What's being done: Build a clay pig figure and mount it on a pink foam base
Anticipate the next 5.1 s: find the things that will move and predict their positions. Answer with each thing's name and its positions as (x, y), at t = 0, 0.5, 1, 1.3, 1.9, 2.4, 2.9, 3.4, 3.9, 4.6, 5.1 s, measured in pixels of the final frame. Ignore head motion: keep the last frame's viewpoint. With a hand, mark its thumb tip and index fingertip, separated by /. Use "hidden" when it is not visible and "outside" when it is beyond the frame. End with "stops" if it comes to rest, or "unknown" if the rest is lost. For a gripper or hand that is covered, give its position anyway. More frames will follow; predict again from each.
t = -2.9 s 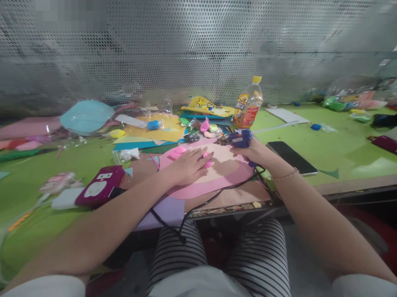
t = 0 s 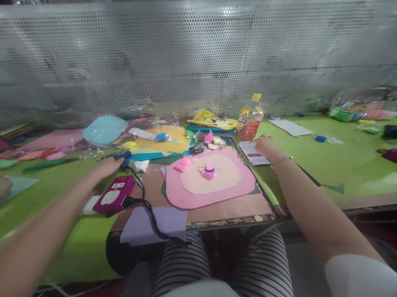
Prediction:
small bag of light pink clay: (182, 165) (182, 165) hidden hidden hidden hidden hidden (183, 160) (186, 155) (195, 160) (198, 164)
left hand: (128, 163)/(118, 166) (163, 159)/(159, 161) (201, 168)/(199, 159) (202, 193)/(203, 156) (189, 191)/(192, 156) (188, 191)/(192, 156) (198, 185)/(198, 157) (185, 164)/(179, 160) (186, 160)/(185, 154) (198, 166)/(198, 156) (199, 171)/(202, 160)
right hand: (258, 147)/(250, 144) (252, 142)/(245, 140) (245, 132)/(238, 133) (223, 151)/(216, 153) (205, 171)/(196, 170) (206, 172)/(198, 172) (209, 183)/(197, 165) (212, 153)/(208, 152) (210, 156)/(206, 151) (203, 158)/(207, 163) (204, 157)/(207, 162)

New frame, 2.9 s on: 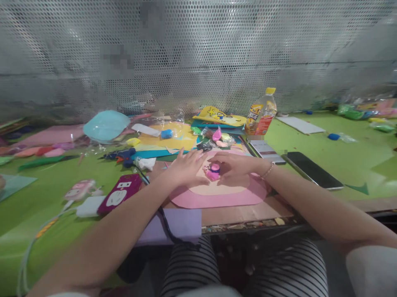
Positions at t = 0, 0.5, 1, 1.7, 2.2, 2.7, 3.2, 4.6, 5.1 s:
small bag of light pink clay: hidden (193, 157) (196, 152) (208, 157) (211, 162) (210, 158) (209, 160) (189, 149) (184, 151)
left hand: (209, 184)/(208, 155) (194, 161)/(187, 157) (196, 157)/(194, 151) (210, 164)/(210, 153) (211, 169)/(214, 157) (210, 166)/(213, 156) (215, 167)/(210, 158) (195, 144)/(192, 146) (192, 150)/(186, 137)
right hand: (221, 182)/(208, 163) (223, 150)/(218, 149) (222, 153)/(216, 148) (215, 155)/(219, 161) (217, 154)/(219, 159) (219, 157)/(223, 162) (218, 157)/(218, 162) (229, 146)/(225, 143) (215, 131)/(216, 130)

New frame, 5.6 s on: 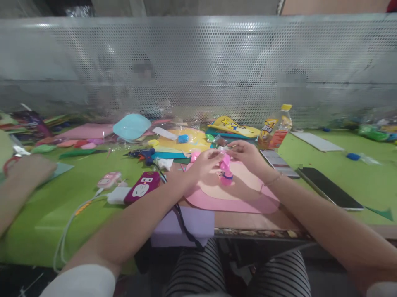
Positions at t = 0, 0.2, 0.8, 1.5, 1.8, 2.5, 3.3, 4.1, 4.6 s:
clear bag of bright pink clay: (225, 163) (227, 166) (229, 162) (230, 168) (235, 169) (243, 166) (244, 160) (245, 157) (247, 159)
left hand: (226, 155)/(224, 156) (228, 160)/(226, 162) (227, 158)/(226, 160) (228, 162)/(228, 164) (227, 160)/(233, 160) (230, 166)/(227, 164) (233, 159)/(225, 173) (234, 161)/(226, 173) (237, 163)/(227, 171)
right hand: (227, 151)/(227, 147) (226, 157)/(227, 155) (232, 157)/(223, 153) (231, 158)/(226, 159) (232, 159)/(232, 162) (229, 163)/(232, 164) (230, 166)/(231, 167) (233, 168)/(242, 168) (234, 171)/(240, 168)

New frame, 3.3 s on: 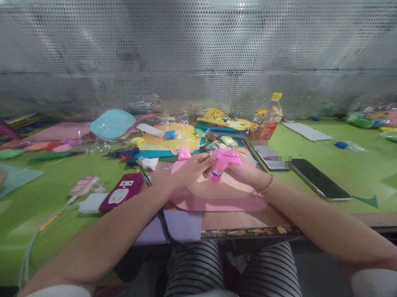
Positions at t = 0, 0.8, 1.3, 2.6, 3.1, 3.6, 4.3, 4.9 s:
clear bag of bright pink clay: (225, 159) (225, 155) (227, 157) (220, 144) (210, 155) (210, 154) (210, 160) (195, 146)
left hand: (218, 156)/(211, 171) (220, 158)/(213, 171) (223, 161)/(214, 169) (214, 151)/(207, 159) (220, 159)/(216, 159) (217, 157)/(210, 164) unknown
right hand: (217, 164)/(218, 165) (219, 165)/(230, 165) (221, 169)/(228, 164) (219, 148)/(229, 159) (221, 154)/(226, 162) (220, 153)/(216, 149) (219, 162)/(222, 164) (244, 138)/(238, 138)

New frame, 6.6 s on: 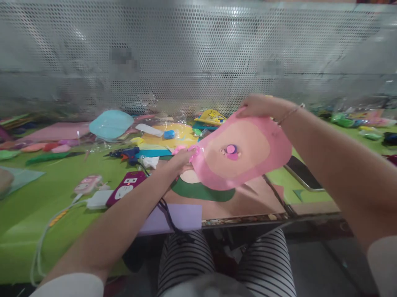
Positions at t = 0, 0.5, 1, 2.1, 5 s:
pink foam base with cream centre: (239, 150) (233, 135) (217, 168) (214, 172) (215, 161)
pink clay pig figure: (231, 152) (225, 139) (213, 164) (212, 165) (216, 158)
clear bag of bright pink clay: (195, 153) (189, 150) (184, 146) (202, 154) hidden
right hand: (240, 117)/(245, 118) (236, 95)/(244, 100) unknown

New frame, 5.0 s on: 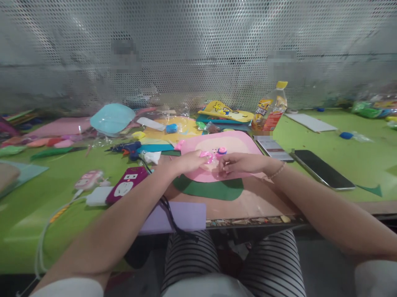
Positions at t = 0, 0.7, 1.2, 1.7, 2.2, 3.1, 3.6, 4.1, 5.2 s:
right hand: (224, 173)/(225, 172) (214, 171)/(212, 172) (220, 164)/(219, 167) (221, 174)/(211, 178) (219, 184)/(212, 174) (216, 183)/(214, 169) (214, 187)/(214, 171) (213, 185)/(214, 167) (216, 181)/(214, 164)

